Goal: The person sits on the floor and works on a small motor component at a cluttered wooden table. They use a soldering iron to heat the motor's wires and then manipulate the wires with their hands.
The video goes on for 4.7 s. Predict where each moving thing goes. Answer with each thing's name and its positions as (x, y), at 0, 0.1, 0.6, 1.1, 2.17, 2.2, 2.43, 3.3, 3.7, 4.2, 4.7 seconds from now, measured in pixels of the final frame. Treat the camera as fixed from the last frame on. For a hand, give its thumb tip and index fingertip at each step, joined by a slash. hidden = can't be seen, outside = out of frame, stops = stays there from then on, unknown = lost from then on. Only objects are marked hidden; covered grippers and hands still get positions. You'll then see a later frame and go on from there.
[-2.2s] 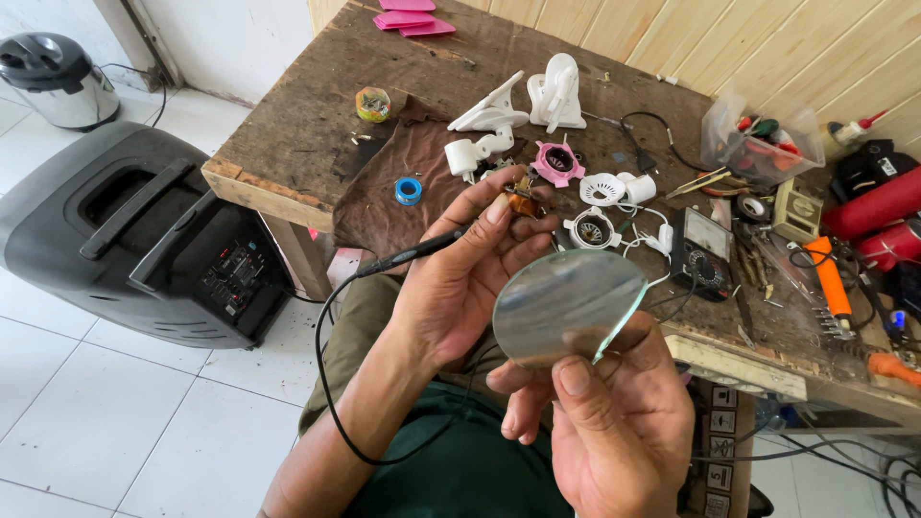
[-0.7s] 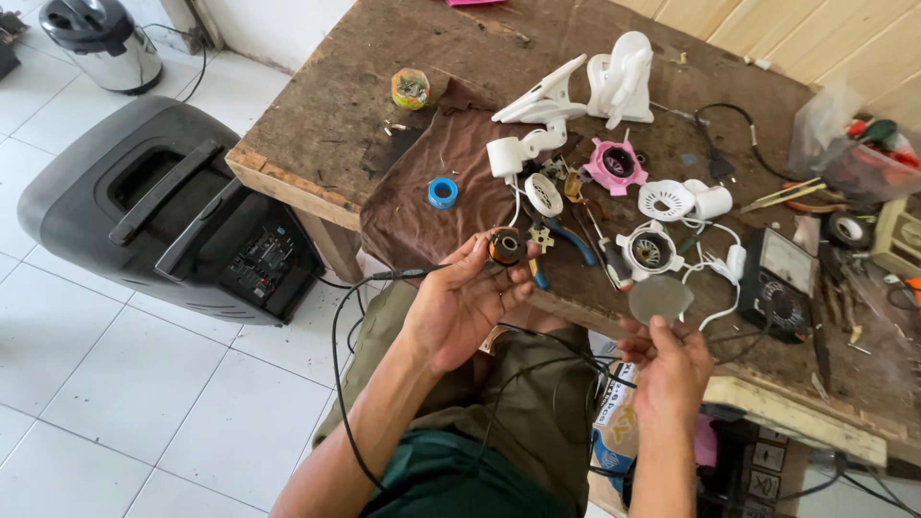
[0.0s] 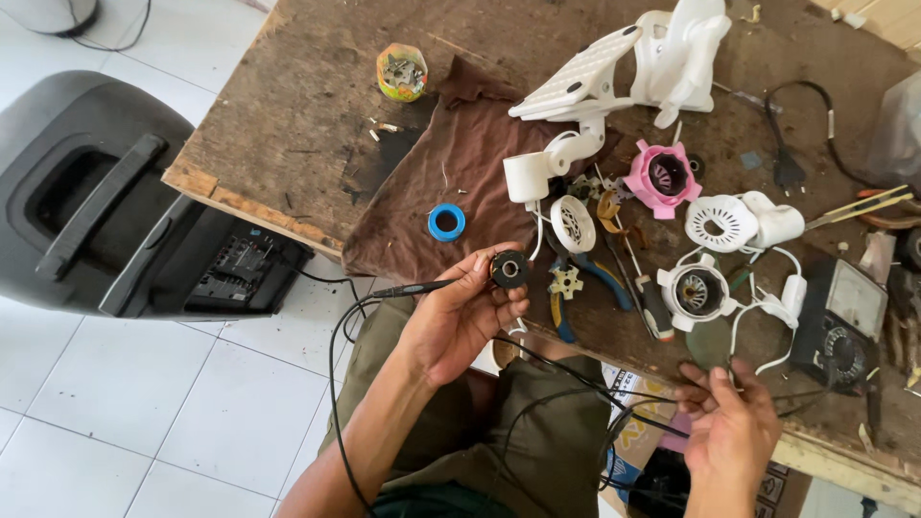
small copper-wound motor coil: (508, 269) (506, 262) (534, 279) (496, 282) (514, 317) (513, 318) (501, 329) (500, 337) (501, 340) (503, 332) (502, 316)
black multimeter probe with lead: (413, 289) (411, 283) (446, 286) (407, 320) (426, 356) (426, 356) (413, 355) (407, 361) (405, 363) (405, 359) (415, 386)
left hand: (486, 262)/(515, 250) (486, 256)/(513, 246) (513, 272)/(531, 264) (472, 289)/(490, 272) (489, 314)/(505, 290) (490, 315)/(508, 291) (485, 326)/(494, 301) (491, 340)/(483, 320) (491, 340)/(483, 326) (481, 331)/(483, 315) (446, 348)/(456, 338)
right hand: (710, 370)/(727, 367) (711, 373)/(731, 368) (548, 314)/(560, 288) (500, 296)/(506, 281) (521, 338)/(525, 317) (519, 340)/(523, 320) (505, 351)/(510, 330) (500, 355)/(509, 333) (504, 357)/(512, 334) (500, 346)/(512, 326) (505, 330)/(517, 309)

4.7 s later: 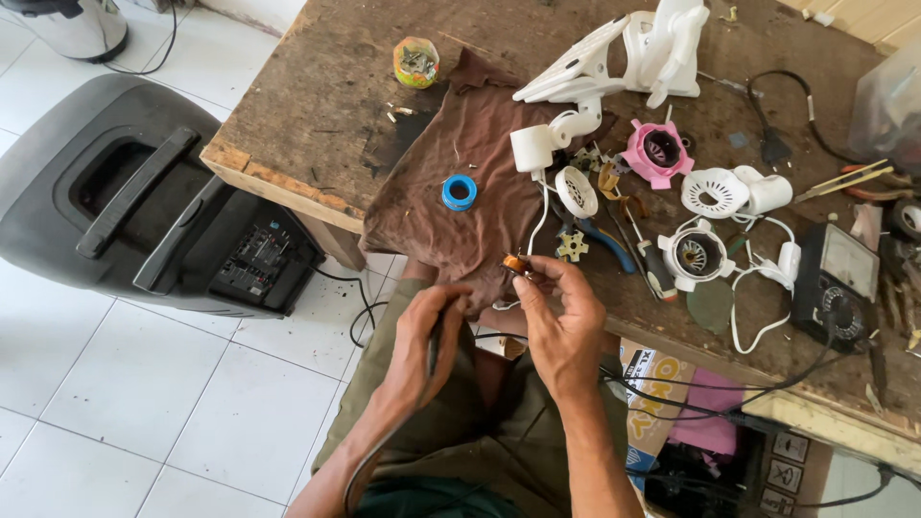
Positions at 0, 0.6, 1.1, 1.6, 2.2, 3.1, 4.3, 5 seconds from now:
small copper-wound motor coil: (517, 266) (522, 278) (511, 294) (500, 300) (498, 306) (496, 304) (494, 309) (486, 279)
left hand: (464, 303)/(473, 295) (399, 353)/(419, 318) (492, 302)/(485, 256) (477, 303)/(469, 257) (488, 311)/(499, 281) (479, 307)/(492, 281) (479, 310)/(486, 288) (467, 284)/(473, 279)
right hand: (519, 278)/(530, 260) (526, 295)/(534, 274) (523, 309)/(525, 288) (511, 315)/(514, 296) (507, 320)/(510, 297) (513, 323)/(514, 319) (523, 330)/(525, 325) (553, 340)/(560, 320)

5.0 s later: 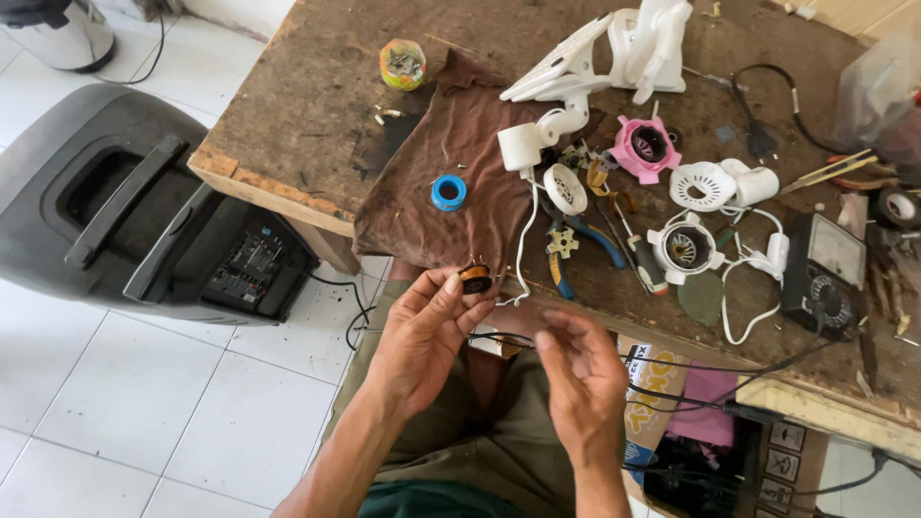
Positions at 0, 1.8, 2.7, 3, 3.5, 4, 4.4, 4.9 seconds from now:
small copper-wound motor coil: (475, 279) (465, 196) stops
orange-handled soldering iron: hidden (679, 307) (575, 263) stops
left hand: (456, 285)/(462, 280) (464, 206)/(462, 186) stops
right hand: (544, 338)/(550, 318) (681, 322)/(678, 295) (577, 263)/(574, 255) stops

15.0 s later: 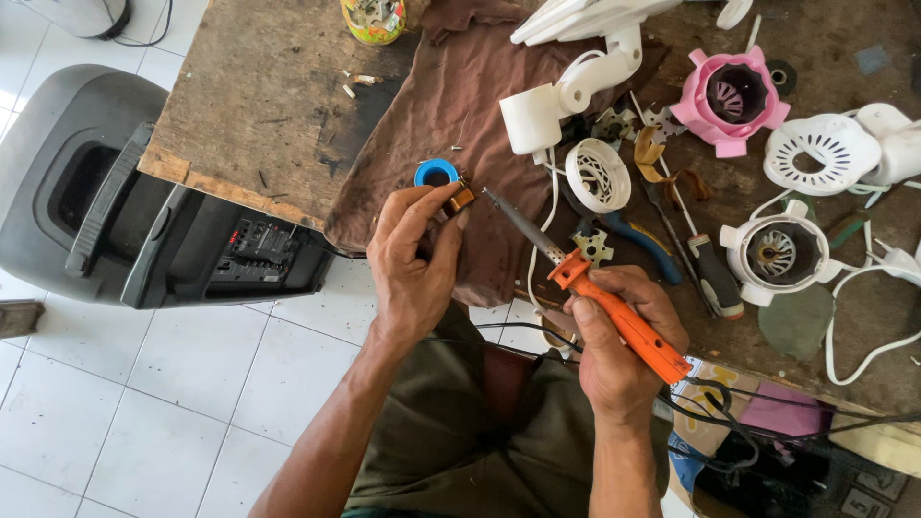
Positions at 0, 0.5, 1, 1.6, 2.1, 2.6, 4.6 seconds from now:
small copper-wound motor coil: (460, 199) (459, 199) (457, 199) (458, 199) (459, 198) (451, 194) (550, 382)
orange-handled soldering iron: (590, 291) (590, 292) (589, 291) (588, 290) (595, 288) (607, 278) hidden
left hand: (461, 208)/(454, 183) (459, 208)/(451, 179) (457, 208)/(450, 178) (462, 208)/(452, 178) (459, 209)/(449, 177) (448, 207)/(436, 176) (546, 411)/(552, 359)
right hand: (584, 302)/(601, 282) (583, 301)/(600, 282) (583, 302)/(600, 281) (578, 299)/(596, 280) (587, 299)/(606, 278) (605, 292)/(620, 267) outside

